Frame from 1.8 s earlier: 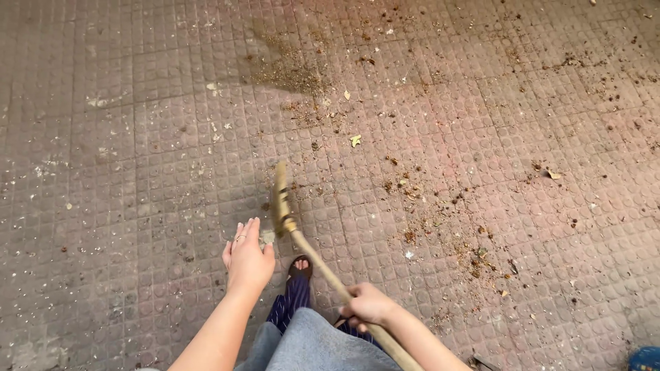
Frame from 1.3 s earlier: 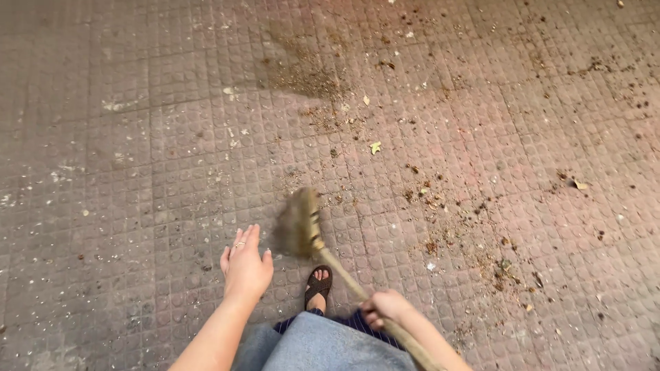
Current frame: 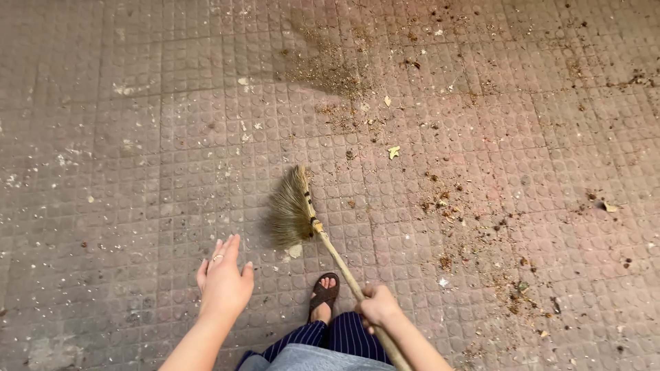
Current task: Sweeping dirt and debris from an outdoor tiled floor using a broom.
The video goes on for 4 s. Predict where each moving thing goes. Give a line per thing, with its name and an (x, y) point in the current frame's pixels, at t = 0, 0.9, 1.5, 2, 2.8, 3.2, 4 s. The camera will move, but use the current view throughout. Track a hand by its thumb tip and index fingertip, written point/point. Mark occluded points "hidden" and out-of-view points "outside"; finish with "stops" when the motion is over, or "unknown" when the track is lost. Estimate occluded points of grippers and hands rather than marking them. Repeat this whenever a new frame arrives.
straw broom with wooden handle: (329, 245) (360, 197) (334, 243) (376, 221) (414, 234) (337, 219) (331, 175)
left hand: (247, 267)/(233, 236) (255, 257)/(241, 229) (260, 259)/(249, 230) (283, 250)/(270, 221) (288, 239)/(276, 212) (283, 227)/(271, 200) (279, 178)/(265, 152)
right hand: (358, 309)/(356, 305) (371, 262)/(373, 247) (358, 311)/(354, 308) (391, 289)/(391, 288) (426, 300)/(425, 300) (376, 277)/(374, 266) (383, 210)/(384, 213)

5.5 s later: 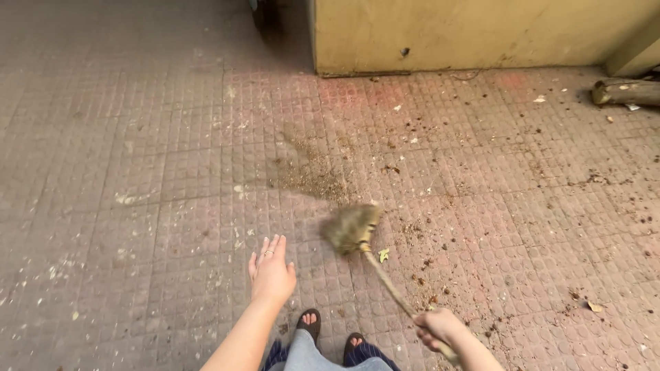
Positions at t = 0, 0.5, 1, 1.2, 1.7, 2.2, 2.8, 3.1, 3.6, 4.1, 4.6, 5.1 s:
straw broom with wooden handle: (373, 262) (333, 225) (297, 233) (322, 224) (375, 199) (301, 187) (316, 202) (368, 192) (311, 172) (315, 185) (360, 161) (265, 169)
left hand: (289, 268)/(280, 239) (284, 225)/(277, 198) (266, 212)/(259, 186) (263, 211)/(256, 186) (263, 206)/(257, 179) (262, 212)/(255, 186) (257, 209)/(250, 183) (257, 205)/(250, 179) (257, 197)/(248, 172) (254, 184)/(244, 160) (261, 171)/(251, 148) (239, 169)/(229, 147)
right hand: (413, 319)/(413, 327) (378, 302)/(382, 297) (363, 282)/(363, 279) (375, 280)/(374, 276) (395, 263)/(406, 265) (368, 244)/(373, 242) (377, 246)/(362, 241) (402, 234)/(407, 242) (372, 228)/(375, 232) (372, 228)/(364, 227) (400, 218)/(395, 212) (339, 207)/(326, 201)

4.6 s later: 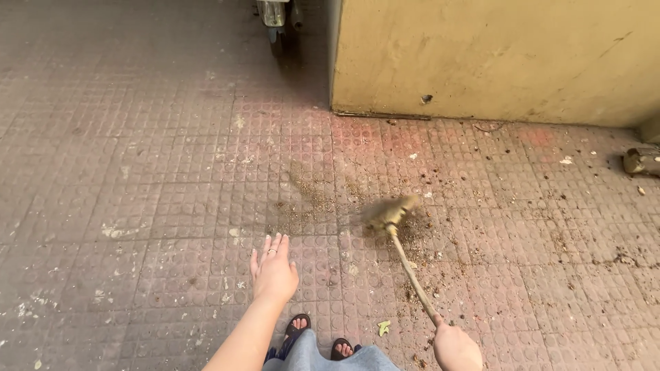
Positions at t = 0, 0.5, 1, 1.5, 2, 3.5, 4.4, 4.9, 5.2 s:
straw broom with wooden handle: (399, 247) (293, 255) (308, 259) (311, 246) (294, 276) (369, 278) (255, 262) (326, 233) (326, 208)
left hand: (290, 266)/(282, 236) (265, 261)/(257, 233) (233, 266)/(227, 236) (242, 267)/(238, 237) (242, 271)/(239, 242) (240, 289)/(238, 259) (204, 271)/(198, 243) (223, 248)/(217, 222) (230, 236)/(225, 210)
right hand: (446, 332)/(438, 318) (376, 316)/(360, 301) (366, 324)/(358, 316) (365, 329)/(361, 316) (356, 344)/(357, 342) (408, 351)/(411, 358) (324, 309)/(315, 298) (368, 291)/(367, 290) (361, 272)/(367, 280)

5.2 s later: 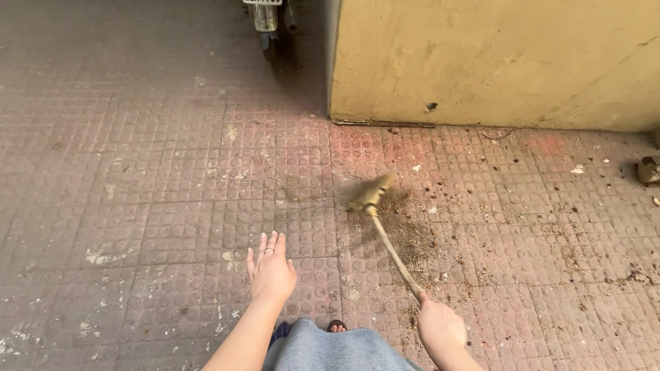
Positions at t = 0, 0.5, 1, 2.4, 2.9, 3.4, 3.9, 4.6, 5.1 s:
straw broom with wooden handle: (379, 229) (299, 245) (333, 221) (349, 193) (365, 175) (344, 182) (423, 173) (361, 146) (404, 143)
left hand: (288, 263)/(280, 235) (280, 242)/(272, 215) (267, 211)/(263, 187) (274, 187)/(270, 167) (294, 176)/(291, 156) (301, 170)/(298, 151) (328, 159)/(325, 141) (344, 132)/(342, 115) (355, 107)/(353, 93)
right hand: (424, 298)/(427, 305) (378, 290)/(364, 281) (389, 272)/(381, 267) (391, 239)/(385, 237) (408, 232)/(406, 230) (394, 227)/(399, 233) (452, 214)/(451, 226) (416, 185)/(408, 184) (442, 179)/(442, 189)

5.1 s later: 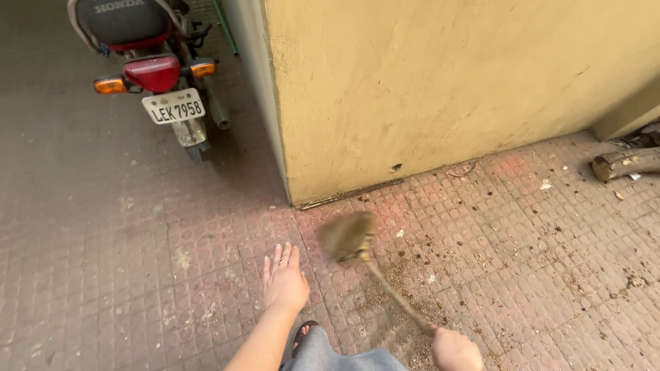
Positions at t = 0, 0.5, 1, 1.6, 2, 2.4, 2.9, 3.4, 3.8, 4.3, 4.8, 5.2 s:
straw broom with wooden handle: (374, 270) (391, 241) (312, 235) (348, 210) (395, 163) (459, 134) (402, 128) (415, 135) (440, 140) (412, 153) (490, 154) (498, 143)
left hand: (301, 271)/(293, 244) (306, 238)/(303, 212) (298, 219)/(296, 196) (312, 190)/(309, 169) (333, 144)/(331, 126) (353, 122)/(352, 106) (370, 111)/(370, 96) (353, 114)/(353, 99) (350, 122)/(351, 108) (373, 124)/(375, 110) (384, 118)/(387, 105) (430, 117)/(438, 105)
right hand: (434, 330)/(436, 335) (444, 313)/(445, 309) (378, 278)/(378, 272) (423, 237)/(421, 238) (460, 185)/(461, 187) (490, 176)/(488, 184) (464, 151)/(463, 155) (474, 154)/(478, 159) (480, 176)/(483, 185) (460, 193)/(459, 194) (515, 191)/(514, 195) (522, 187)/(520, 199)

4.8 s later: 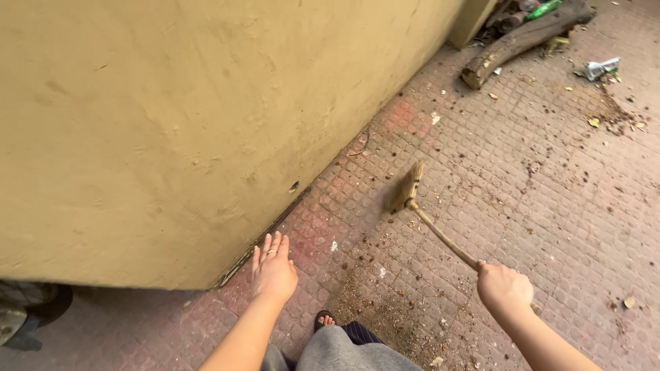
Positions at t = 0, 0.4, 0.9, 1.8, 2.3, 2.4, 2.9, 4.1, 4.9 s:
straw broom with wooden handle: (428, 222) (434, 215) (449, 227) (357, 202) (343, 250) (337, 258) (330, 298) (328, 353) (263, 361)
left hand: (288, 261)/(282, 236) (344, 229)/(343, 203) (396, 223)/(408, 203) (349, 265)/(373, 276) (315, 312)/(339, 328) (313, 322)/(331, 334) (295, 367)/(299, 370) (337, 255)/(352, 270) (365, 251)/(376, 268)
right hand: (483, 270)/(480, 265) (493, 276)/(497, 288) (508, 296)/(509, 299) (351, 312)/(351, 316) (290, 367)/outside outside outside (252, 343)/(248, 342) (231, 338)/(229, 336)

